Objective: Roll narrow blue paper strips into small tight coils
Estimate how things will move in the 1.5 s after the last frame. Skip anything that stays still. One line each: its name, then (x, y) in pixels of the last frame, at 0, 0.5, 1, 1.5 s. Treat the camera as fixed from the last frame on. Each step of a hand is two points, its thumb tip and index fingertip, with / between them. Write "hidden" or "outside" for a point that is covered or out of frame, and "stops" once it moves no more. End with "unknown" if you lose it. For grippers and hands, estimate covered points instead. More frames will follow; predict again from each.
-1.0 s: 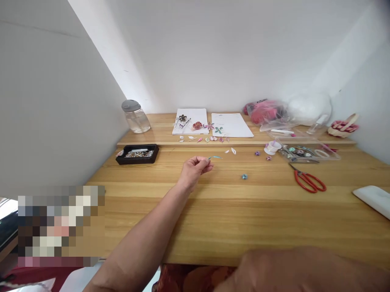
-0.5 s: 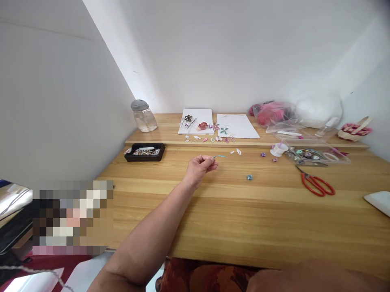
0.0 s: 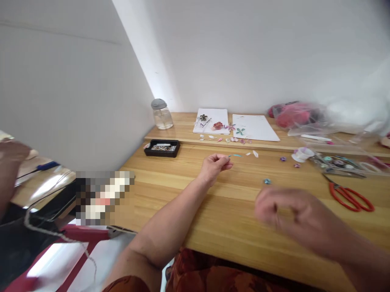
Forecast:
narrow blue paper strip: (236, 156) (231, 153) (227, 146) (224, 144)
small blue thread bobbin: (267, 182) (273, 178) (287, 177) (288, 176)
left hand: (232, 156)/(226, 160) (227, 151)/(223, 157) (223, 149)/(219, 153) (221, 149)/(217, 150)
right hand: (267, 221)/(264, 227) (272, 180)/(269, 175) (284, 176)/(277, 172) (286, 177)/(279, 172)

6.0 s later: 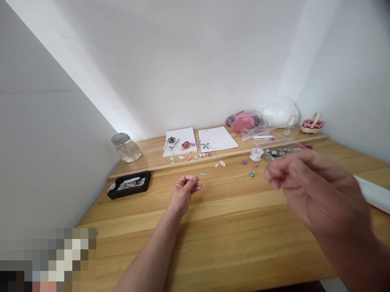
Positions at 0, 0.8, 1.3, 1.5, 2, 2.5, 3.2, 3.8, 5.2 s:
narrow blue paper strip: (201, 174) (202, 175) (205, 176) (205, 177) (208, 180) stops
left hand: (197, 178)/(194, 180) (198, 179)/(196, 181) (200, 179)/(199, 181) (200, 179)/(200, 182) (203, 180)/(202, 183) (204, 182)/(205, 185) (201, 179)/(204, 184) (194, 175)/(199, 180) (205, 182)/(204, 185)
right hand: (291, 169)/(281, 169) (253, 164)/(246, 163) (207, 179)/(207, 165) (202, 182)/(205, 166) (202, 179)/(204, 181) (204, 179)/(208, 184) stops

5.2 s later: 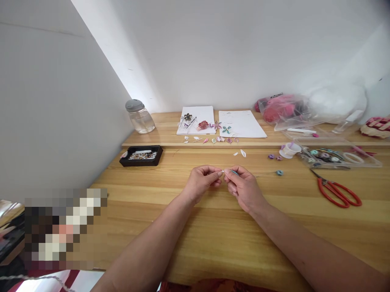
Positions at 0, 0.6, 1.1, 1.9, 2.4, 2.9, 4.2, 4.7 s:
narrow blue paper strip: (232, 171) (231, 171) (231, 170) (230, 172) (230, 171) (229, 171) (221, 170) (229, 179)
left hand: (226, 172)/(222, 174) (216, 163)/(219, 171) (224, 170)/(221, 174) (224, 172)/(221, 174) (225, 172)/(221, 177) (224, 171)/(220, 175) (217, 170)/(213, 173) (221, 177)/(217, 179)

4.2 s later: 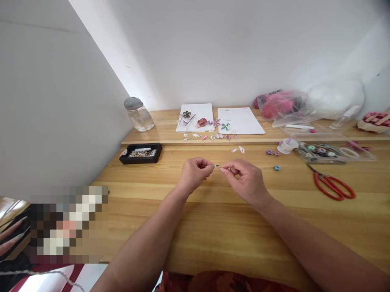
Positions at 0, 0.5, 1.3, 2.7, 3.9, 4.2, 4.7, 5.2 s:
narrow blue paper strip: (220, 166) (228, 175) (228, 175) (221, 160) (219, 160) (219, 162) (222, 162) (222, 168)
left hand: (216, 166)/(212, 169) (220, 173)/(216, 175) (220, 173)/(216, 176) (214, 159)/(210, 163) (213, 159)/(208, 164) (215, 162)/(209, 167) (216, 162)/(209, 168) (218, 167)/(214, 171)
right hand: (224, 170)/(222, 171) (226, 167)/(224, 168) (225, 167)/(225, 169) (217, 173)/(221, 179) (218, 171)/(224, 176) (223, 170)/(223, 173) (226, 170)/(223, 171) (227, 168)/(223, 166)

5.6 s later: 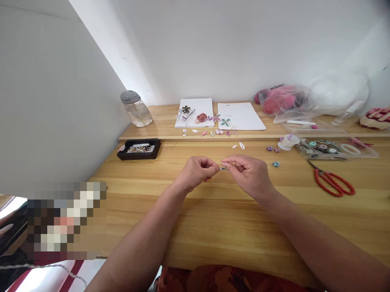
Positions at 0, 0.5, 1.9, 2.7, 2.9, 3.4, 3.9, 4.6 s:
narrow blue paper strip: (224, 168) (230, 170) (230, 170) (219, 156) (218, 157) (226, 173) (226, 164) (220, 157)
left hand: (220, 168)/(216, 171) (223, 168)/(217, 171) (221, 166)/(220, 168) (213, 155)/(208, 158) (212, 156)/(208, 159) (219, 170)/(215, 174) (218, 161)/(214, 165) (213, 156)/(208, 161)
right hand: (226, 163)/(222, 163) (223, 163)/(223, 165) (222, 166)/(223, 168) (216, 169)/(220, 173) (217, 168)/(221, 174) (224, 165)/(223, 167) (221, 166)/(225, 170) (219, 165)/(223, 170)

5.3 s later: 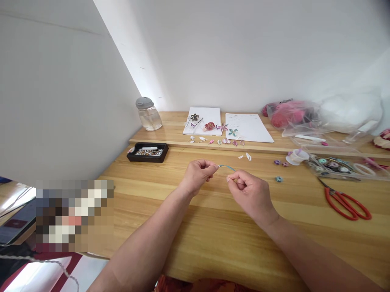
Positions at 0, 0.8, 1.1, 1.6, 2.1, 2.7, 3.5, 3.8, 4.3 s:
narrow blue paper strip: (227, 167) (233, 182) (234, 182) (233, 183) (237, 183) (237, 184) (233, 183) (239, 188) (225, 168)
left hand: (221, 165)/(215, 169) (227, 179)/(222, 182) (229, 180)/(223, 183) (229, 181)/(224, 183) (231, 180)/(223, 183) (231, 181)/(224, 183) (226, 180)/(223, 182) (231, 183)/(226, 185) (220, 166)/(215, 169)
right hand: (231, 180)/(231, 184) (235, 172)/(232, 172) (234, 172)/(231, 173) (233, 174)/(230, 174) (232, 171)/(231, 174) (230, 172)/(230, 175) (232, 174)/(232, 176) (230, 173)/(230, 176) (222, 182)/(225, 188)

